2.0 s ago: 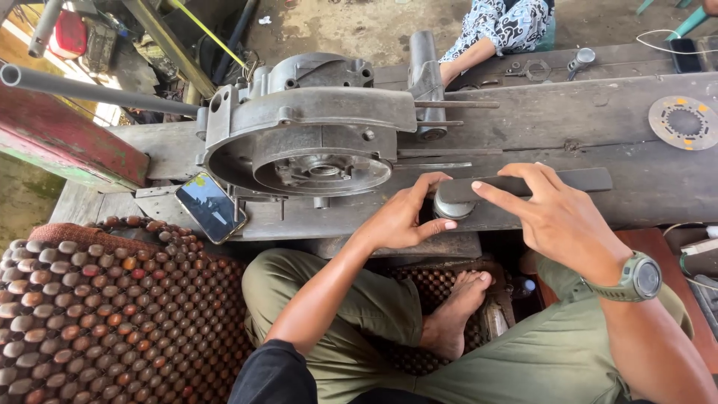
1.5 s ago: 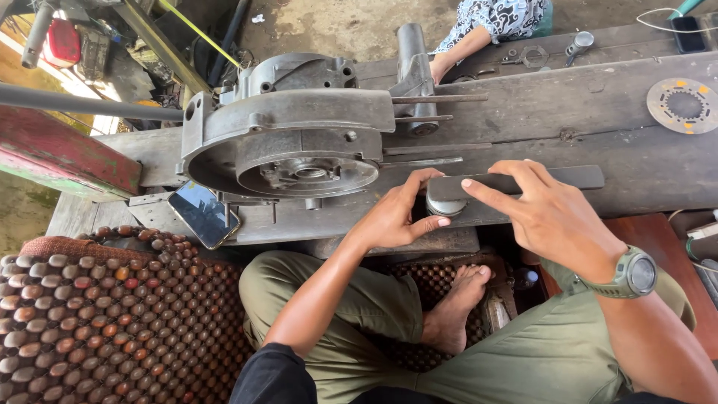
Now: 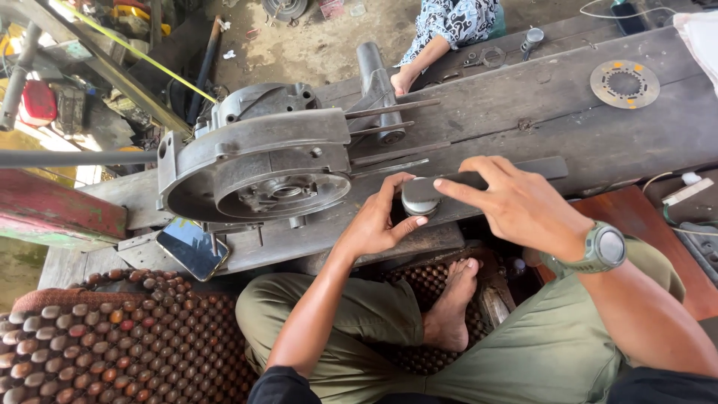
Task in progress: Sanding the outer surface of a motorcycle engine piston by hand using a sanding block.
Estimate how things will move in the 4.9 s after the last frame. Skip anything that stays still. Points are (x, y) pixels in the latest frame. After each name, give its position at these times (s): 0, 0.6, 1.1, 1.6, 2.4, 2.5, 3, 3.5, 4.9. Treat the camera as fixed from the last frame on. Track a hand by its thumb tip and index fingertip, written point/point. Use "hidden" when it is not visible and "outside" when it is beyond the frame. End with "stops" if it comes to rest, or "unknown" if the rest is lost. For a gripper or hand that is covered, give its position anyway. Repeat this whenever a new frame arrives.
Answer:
silver engine piston: (421, 199) (421, 200) (421, 197) (418, 196) (413, 204) (414, 203) (417, 209) (418, 213) (412, 214)
long flat dark sanding block: (485, 180) (484, 184) (471, 194) (475, 188) (486, 170) (475, 178) (479, 175) (480, 180) (468, 180)
left hand: (425, 221)/(411, 179) (425, 221)/(411, 177) (426, 222)/(412, 177) (428, 222)/(413, 177) (425, 217)/(412, 185) (425, 219)/(414, 188) (424, 225)/(417, 195) (424, 231)/(418, 185) (397, 202)/(426, 186)
right hand: (497, 195)/(442, 182) (491, 198)/(446, 184) (489, 207)/(434, 200) (492, 202)/(438, 194) (508, 188)/(458, 169) (494, 190)/(448, 182) (490, 186)/(445, 188) (485, 188)/(458, 177) (487, 189)/(448, 177)

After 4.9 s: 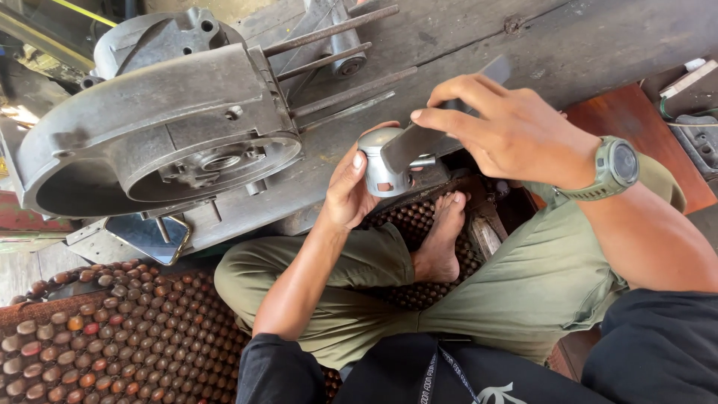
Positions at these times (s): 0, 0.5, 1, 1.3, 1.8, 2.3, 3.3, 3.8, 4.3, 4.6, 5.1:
silver engine piston: (385, 164) (380, 168) (378, 166) (372, 166) (374, 171) (369, 172) (378, 157) (372, 159) (371, 157) (374, 157) (372, 165)
long flat dark sanding block: (447, 113) (457, 95) (443, 110) (446, 95) (431, 119) (441, 106) (456, 89) (452, 91) (446, 98) stops
left hand: (364, 154)/(398, 126) (355, 159)/(398, 132) (356, 158)/(394, 129) (344, 158)/(388, 130) (350, 160)/(392, 132) (344, 162)/(385, 132) (355, 153)/(382, 119) (350, 152)/(375, 114) (343, 152)/(372, 110) (349, 153)/(369, 113) (349, 158)/(379, 118)
right hand: (471, 122)/(421, 114) (469, 108)/(434, 89) (453, 119)/(423, 106) (454, 110)/(429, 95) (448, 128)/(411, 119) (457, 122)/(418, 113) (463, 96)/(440, 77) (464, 98)/(438, 80) (460, 105)/(432, 89) stops

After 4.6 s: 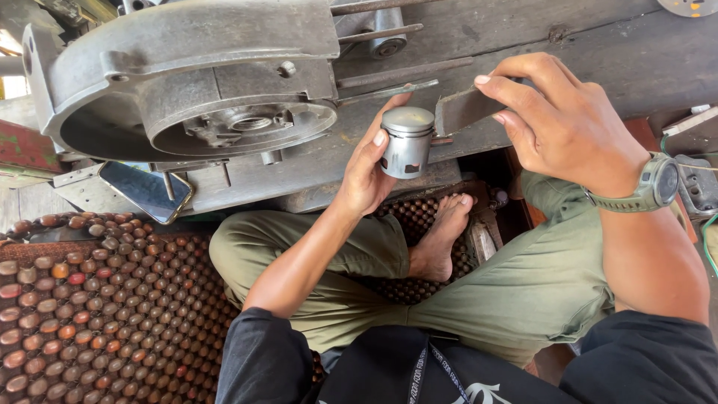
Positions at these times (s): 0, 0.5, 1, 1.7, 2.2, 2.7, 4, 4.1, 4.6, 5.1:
silver engine piston: (406, 143) (404, 150) (401, 157) (396, 159) (397, 157) (399, 160) (398, 169) stops
long flat dark sanding block: (497, 95) (495, 98) (477, 111) (501, 92) (489, 101) (496, 93) (467, 117) (486, 100) (466, 118) (473, 109)
left hand: (385, 134)/(407, 96) (386, 139)/(417, 103) (380, 138)/(428, 117) (367, 139)/(422, 133) (373, 139)/(421, 127) (381, 147)/(416, 127) (377, 149)/(426, 150) stops
right hand: (509, 102)/(488, 80) (509, 103)/(485, 83) (488, 127)/(452, 110) (514, 104)/(482, 89) (499, 115)/(460, 100) (510, 110)/(463, 100) (477, 125)/(443, 118) (489, 114)/(465, 98) (469, 128)/(447, 116) (476, 123)/(454, 109)

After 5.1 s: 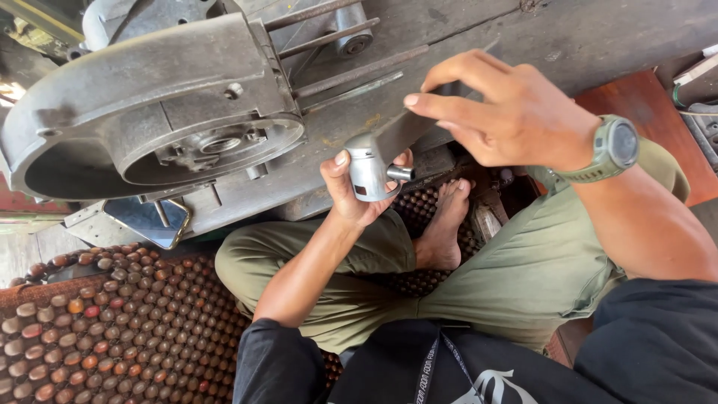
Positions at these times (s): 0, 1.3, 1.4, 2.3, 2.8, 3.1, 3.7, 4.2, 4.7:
silver engine piston: (370, 168) (377, 167) (375, 166) (394, 140) (393, 134) stops
long flat dark sanding block: (438, 100) (424, 126) (441, 105) (479, 86) (477, 86) (459, 111) (461, 117) (479, 97) (459, 106)
left hand: (345, 152)/(398, 143) (357, 154)/(397, 128) (355, 158)/(392, 127) (416, 164)/(382, 104) (412, 159)/(387, 101) (413, 161)/(384, 100) (408, 161)/(381, 104) (408, 162)/(380, 105) (412, 166)/(388, 106)
right hand: (445, 113)/(416, 103) (444, 127)/(401, 128) (450, 117)/(419, 103) (483, 100)/(452, 79) (477, 104)/(446, 77) (456, 126)/(432, 117) (455, 134)/(425, 123) (474, 114)/(434, 95) (467, 125)/(415, 119)

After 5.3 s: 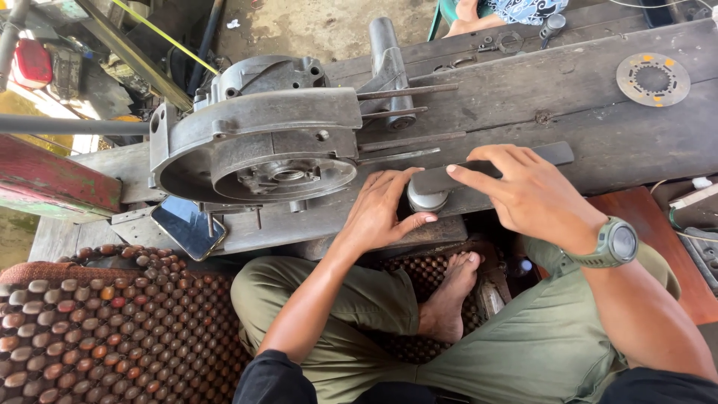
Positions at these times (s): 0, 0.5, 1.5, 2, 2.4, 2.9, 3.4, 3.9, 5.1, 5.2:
long flat dark sanding block: (491, 168) (481, 183) (487, 175) (483, 175) (498, 163) (498, 162) (480, 180) (493, 168) (495, 165) (482, 179)
right hand: (498, 188)/(454, 169) (487, 198)/(438, 193) (501, 194)/(443, 186) (495, 190)/(440, 188) (509, 185)/(449, 178) (511, 183)/(451, 172) (493, 194)/(438, 195) (505, 186)/(449, 180) (508, 186)/(451, 179) (477, 194)/(440, 194)

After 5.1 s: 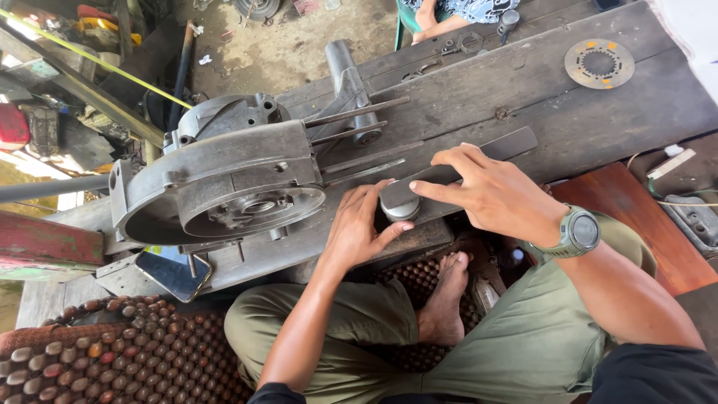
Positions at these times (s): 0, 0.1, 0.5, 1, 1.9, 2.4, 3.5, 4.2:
long flat dark sanding block: (458, 168) (447, 183) (450, 181) (453, 171) stops
right hand: (473, 186)/(418, 187) (445, 199)/(410, 203) (447, 194)/(412, 199) (453, 185)/(416, 186) stops

